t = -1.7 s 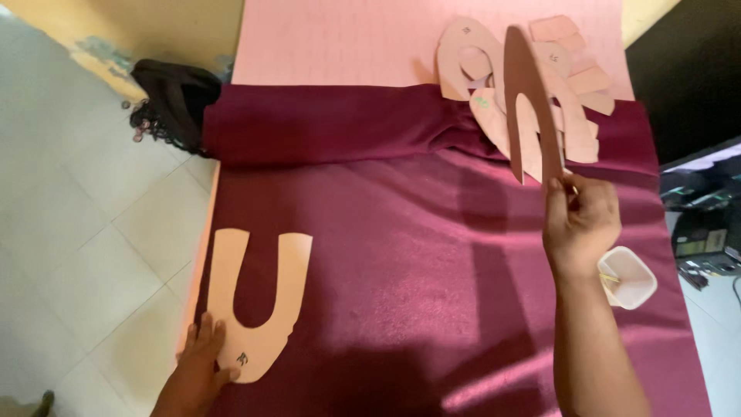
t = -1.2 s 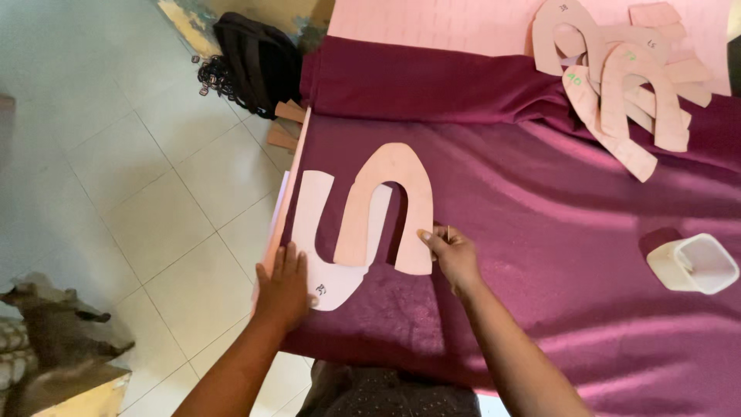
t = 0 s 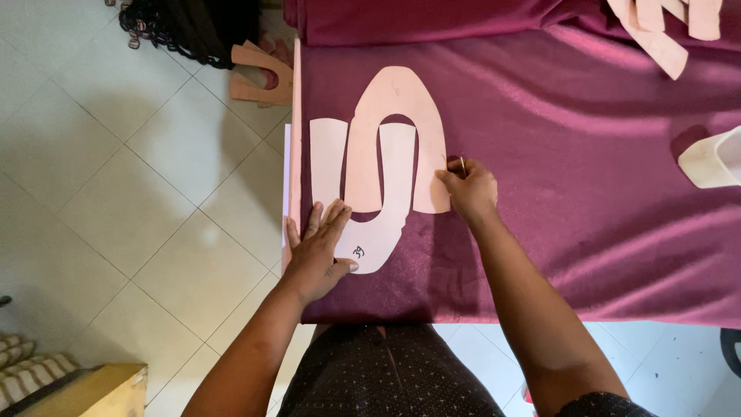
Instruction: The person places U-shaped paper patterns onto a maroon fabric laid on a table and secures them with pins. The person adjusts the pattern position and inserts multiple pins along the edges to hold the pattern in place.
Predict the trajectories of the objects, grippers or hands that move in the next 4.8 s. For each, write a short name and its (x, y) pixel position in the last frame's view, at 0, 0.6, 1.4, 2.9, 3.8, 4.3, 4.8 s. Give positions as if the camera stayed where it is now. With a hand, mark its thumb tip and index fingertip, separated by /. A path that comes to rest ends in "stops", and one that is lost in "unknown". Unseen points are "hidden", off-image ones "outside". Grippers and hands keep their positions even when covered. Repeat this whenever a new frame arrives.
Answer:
thin metal pin: (463, 164) (459, 168) (452, 170) hidden (460, 208) stops
left hand: (353, 268)/(347, 207) (342, 227)/(334, 197) (336, 225)/(335, 199) (348, 221)/(341, 206) (347, 212)/(345, 196) (345, 217)/(340, 196) (356, 282)/(329, 221)
right hand: (438, 169)/(448, 169) (436, 174)/(446, 174) (431, 175)/(440, 174) (438, 281)/(438, 275) (448, 210)/(447, 199) (448, 212)/(450, 201) (405, 252)/(409, 229)

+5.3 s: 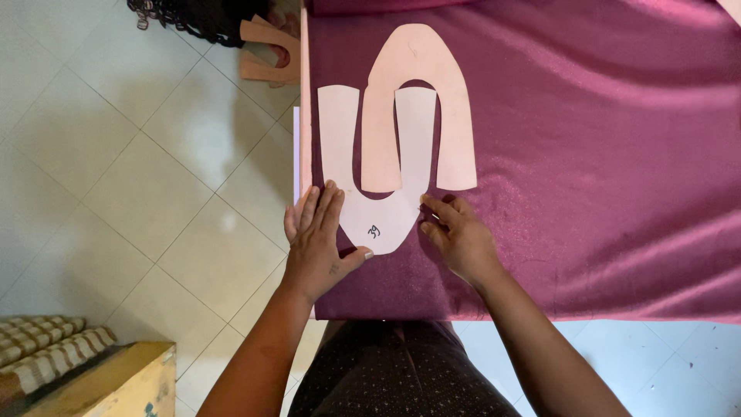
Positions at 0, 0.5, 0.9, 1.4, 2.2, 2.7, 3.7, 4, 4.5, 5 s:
pale U-shaped paper pattern marked 39: (376, 213) (379, 212) (382, 212) (388, 212) stops
thin metal pin: (483, 197) (481, 203) (489, 188) (485, 184) (483, 178) (474, 189) (457, 210) (462, 210) (466, 205) (498, 170)
left hand: (370, 256)/(338, 192) (372, 255)/(358, 204) (381, 260)/(360, 204) (383, 257)/(373, 209) (381, 212)/(368, 173) (374, 201)/(367, 170) (347, 197)/(335, 170) (353, 202)/(340, 171) (359, 211)/(351, 179) (374, 206)/(370, 175)
right hand: (423, 227)/(426, 198) (466, 206)/(469, 195) (475, 192)/(488, 177) (458, 188)/(491, 172) (450, 193)/(482, 163) (448, 196)/(477, 163) (440, 213)/(439, 199) (445, 212)/(442, 198) (451, 207)/(447, 195) (474, 188)/(488, 163)

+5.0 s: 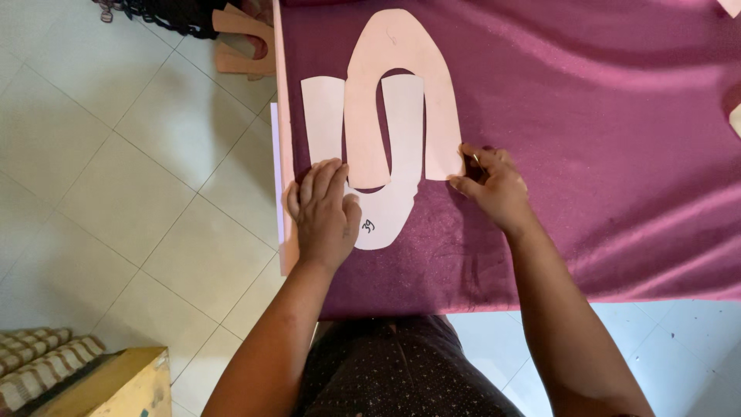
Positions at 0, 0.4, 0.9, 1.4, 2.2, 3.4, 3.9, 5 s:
thin metal pin: (476, 159) (473, 160) (477, 162) (427, 216) (436, 211) (437, 223) (435, 226) (441, 222)
left hand: (350, 202)/(344, 169) (360, 201)/(343, 167) (358, 203)/(344, 169) (355, 207)/(346, 187) (332, 184)/(305, 173) (326, 197)/(323, 205) (323, 201)/(321, 209) (365, 249)/(329, 195)
right hand: (452, 178)/(466, 151) (454, 176)/(460, 152) (458, 179)/(461, 156) (419, 221)/(420, 200) (421, 213)/(411, 200) (423, 230)/(413, 207) (421, 233)/(410, 209) (429, 229)/(417, 207)

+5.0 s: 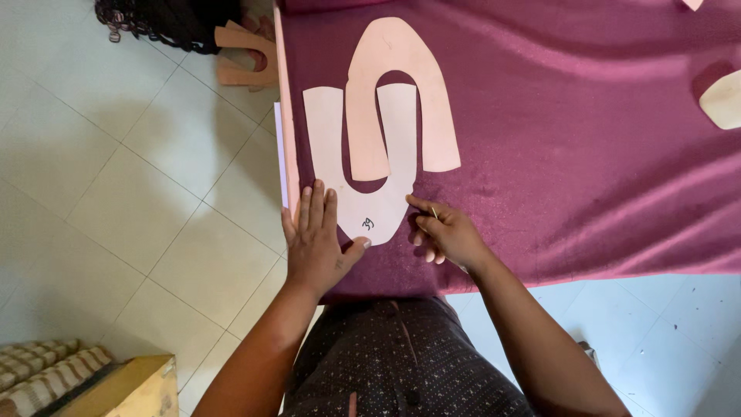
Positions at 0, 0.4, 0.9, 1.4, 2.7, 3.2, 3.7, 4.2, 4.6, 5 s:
thin metal pin: (434, 212) (439, 127) (423, 89) (422, 95) (457, 121) (456, 132) (461, 131) (491, 153) (469, 173) (470, 174)
left hand: (363, 239)/(328, 191) (368, 244)/(333, 207) (370, 248)/(329, 208) (367, 248)/(324, 208) (365, 223)/(357, 201) (361, 221)/(351, 176) (359, 221)/(351, 178) (358, 222)/(351, 178) (362, 218)/(350, 172) (362, 219)/(352, 178)
right hand: (423, 218)/(411, 200) (428, 136)/(425, 119) (414, 99)/(408, 84) (413, 107)/(405, 90) (427, 132)/(469, 103) (430, 145)/(458, 131) (441, 142)/(456, 132) (474, 160)/(473, 153) (460, 185)/(454, 162) (460, 187)/(456, 161)

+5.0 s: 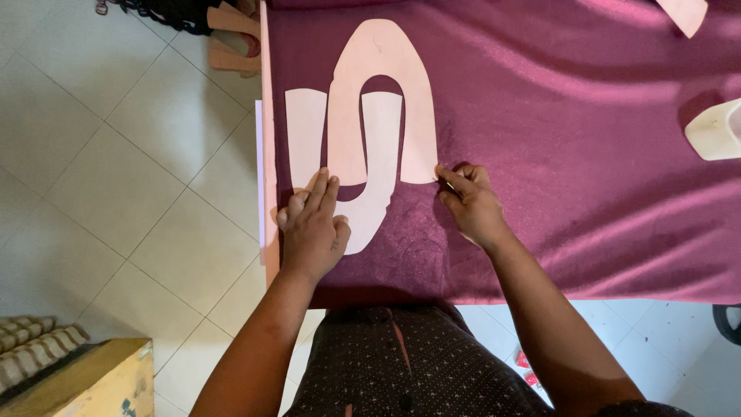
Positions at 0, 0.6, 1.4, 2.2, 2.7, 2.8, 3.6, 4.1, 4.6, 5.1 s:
thin metal pin: (452, 185) (435, 203) (410, 230) (409, 227) (406, 227) (406, 227) (405, 227) (426, 206) (448, 184) (444, 186)
left hand: (339, 223)/(333, 181) (335, 225)/(316, 183) (340, 258)/(308, 206) (338, 256)/(303, 203) (336, 257)/(303, 204) (337, 257)/(303, 204) (335, 255)/(313, 211) (330, 232)/(312, 200) (338, 193)/(321, 170) (336, 186)/(322, 167)
right hand: (440, 197)/(439, 170) (434, 201)/(433, 188) (395, 233)/(395, 202) (398, 232)/(396, 203) (396, 233)/(391, 202) (396, 234)/(392, 203) (396, 234)/(391, 201) (419, 207)/(420, 187) (432, 188)/(441, 165) (429, 189)/(435, 165)

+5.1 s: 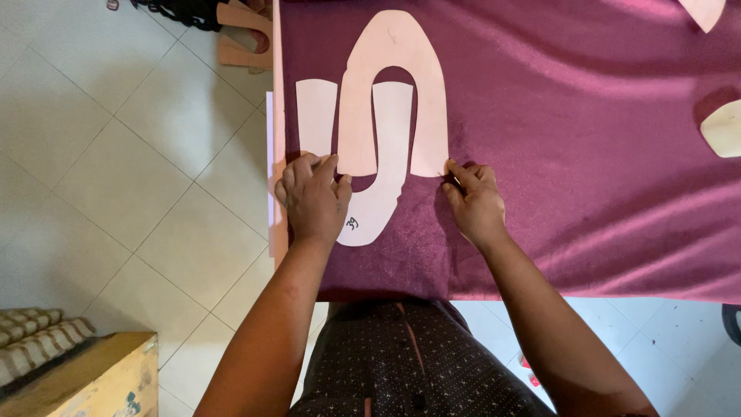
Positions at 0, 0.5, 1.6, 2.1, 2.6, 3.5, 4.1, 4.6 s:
thin metal pin: (456, 181) (457, 180) (418, 205) (417, 207) (417, 206) (459, 174) (458, 173) (441, 193)
left hand: (348, 179)/(334, 159) (348, 183)/(335, 162) (335, 207)/(316, 173) (336, 207)/(316, 172) (336, 207)/(316, 171) (336, 206)/(341, 176) stops
right hand: (440, 184)/(447, 160) (443, 187)/(449, 162) (415, 218)/(406, 194) (411, 220)/(404, 195) (409, 221)/(404, 194) (449, 180)/(455, 159) (445, 181)/(451, 156) (428, 199)/(428, 179)

